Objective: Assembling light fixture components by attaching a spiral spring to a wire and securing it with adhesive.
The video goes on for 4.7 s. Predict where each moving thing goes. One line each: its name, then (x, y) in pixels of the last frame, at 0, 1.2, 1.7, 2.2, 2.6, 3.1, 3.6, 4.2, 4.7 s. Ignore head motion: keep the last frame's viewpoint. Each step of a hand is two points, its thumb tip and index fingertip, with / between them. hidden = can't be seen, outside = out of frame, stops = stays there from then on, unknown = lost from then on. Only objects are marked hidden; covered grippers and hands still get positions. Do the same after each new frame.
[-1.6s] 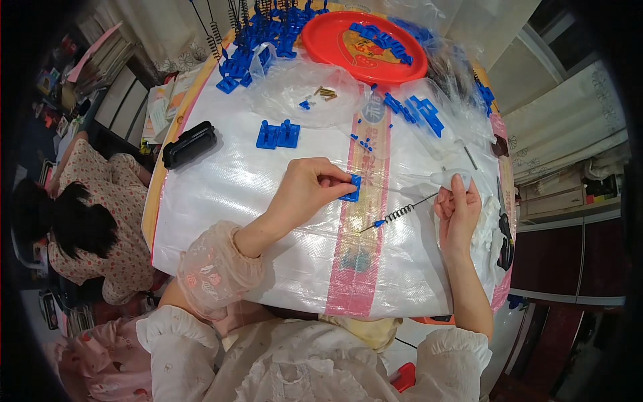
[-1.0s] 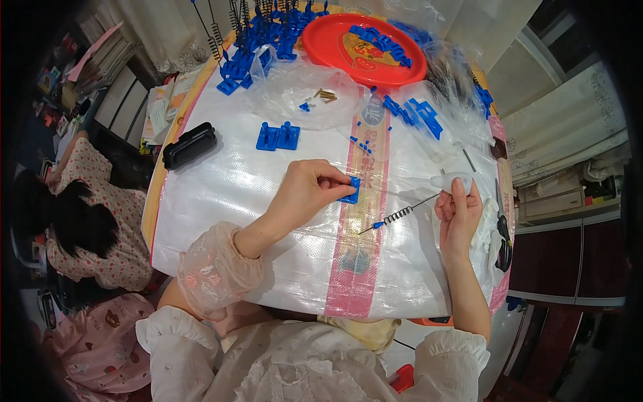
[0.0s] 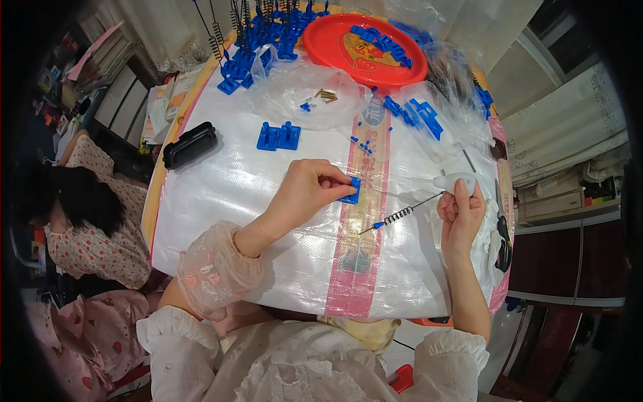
translucent glue bottle with thin nozzle: (458, 183) (457, 182) (457, 182) (457, 182) (457, 182) (456, 182) (456, 182) (457, 182) (453, 169)

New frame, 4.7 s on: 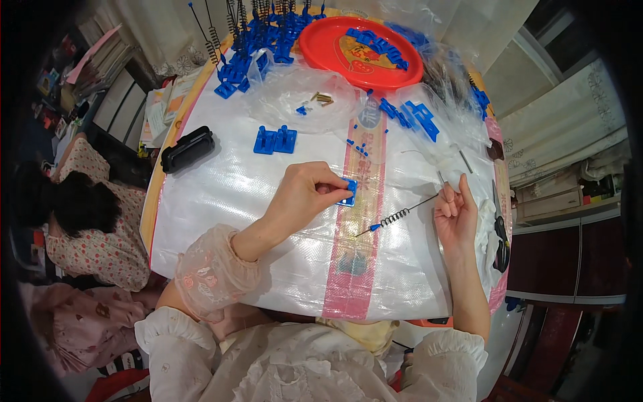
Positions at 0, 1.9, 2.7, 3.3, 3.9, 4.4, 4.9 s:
translucent glue bottle with thin nozzle: (449, 170) (449, 185) stops
right hand: (467, 176)/(457, 185) (453, 180)/(445, 183) stops

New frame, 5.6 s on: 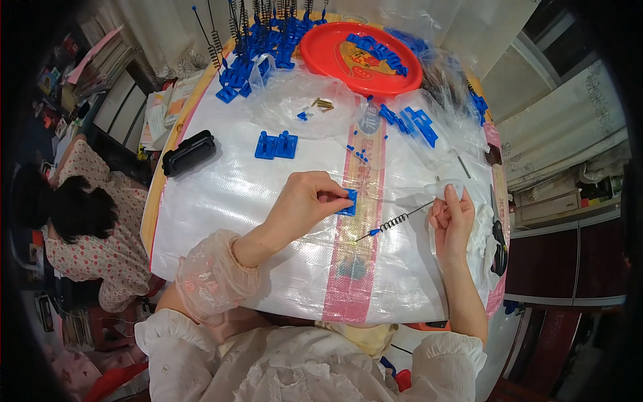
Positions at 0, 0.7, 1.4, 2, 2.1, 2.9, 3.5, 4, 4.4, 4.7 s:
translucent glue bottle with thin nozzle: (448, 189) (450, 184) (455, 191) (456, 192) (457, 192) (455, 191) (456, 191) (458, 187) (478, 193) (498, 188)
right hand: (450, 185)/(444, 190) (459, 184)/(449, 192) (457, 185)/(448, 190) (454, 186)/(448, 191) (455, 186)/(447, 191) (455, 186)/(447, 189) (455, 187)/(448, 190) (459, 184)/(449, 189) (486, 183)/(475, 185) (495, 179)/(494, 164)

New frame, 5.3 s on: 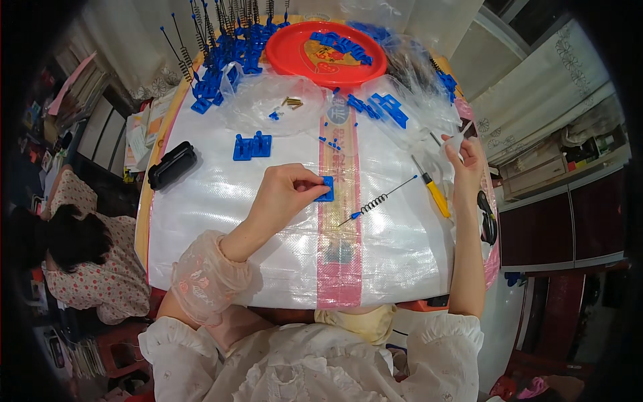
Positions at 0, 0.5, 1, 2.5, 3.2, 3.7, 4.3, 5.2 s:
translucent glue bottle with thin nozzle: (455, 147) (455, 149) (429, 147) stops
wire with black spiral spring and blue tips: (375, 203) (375, 203) (375, 203) (389, 172) (370, 157) (364, 147) (382, 131) (358, 158)
left hand: (324, 190)/(322, 183) (323, 190)/(321, 184) (323, 190)/(321, 183) (321, 194)/(318, 194) (336, 195)/(342, 192) (328, 182)/(333, 177) (305, 167)/(312, 162) (327, 194)/(326, 185)
right hand: (449, 146)/(450, 139) (433, 153)/(442, 147) (446, 155)/(459, 144) (378, 191)/(374, 181) (371, 184)/(376, 163) (338, 171)/(339, 171) (361, 149)/(359, 150) (342, 176)/(342, 166)

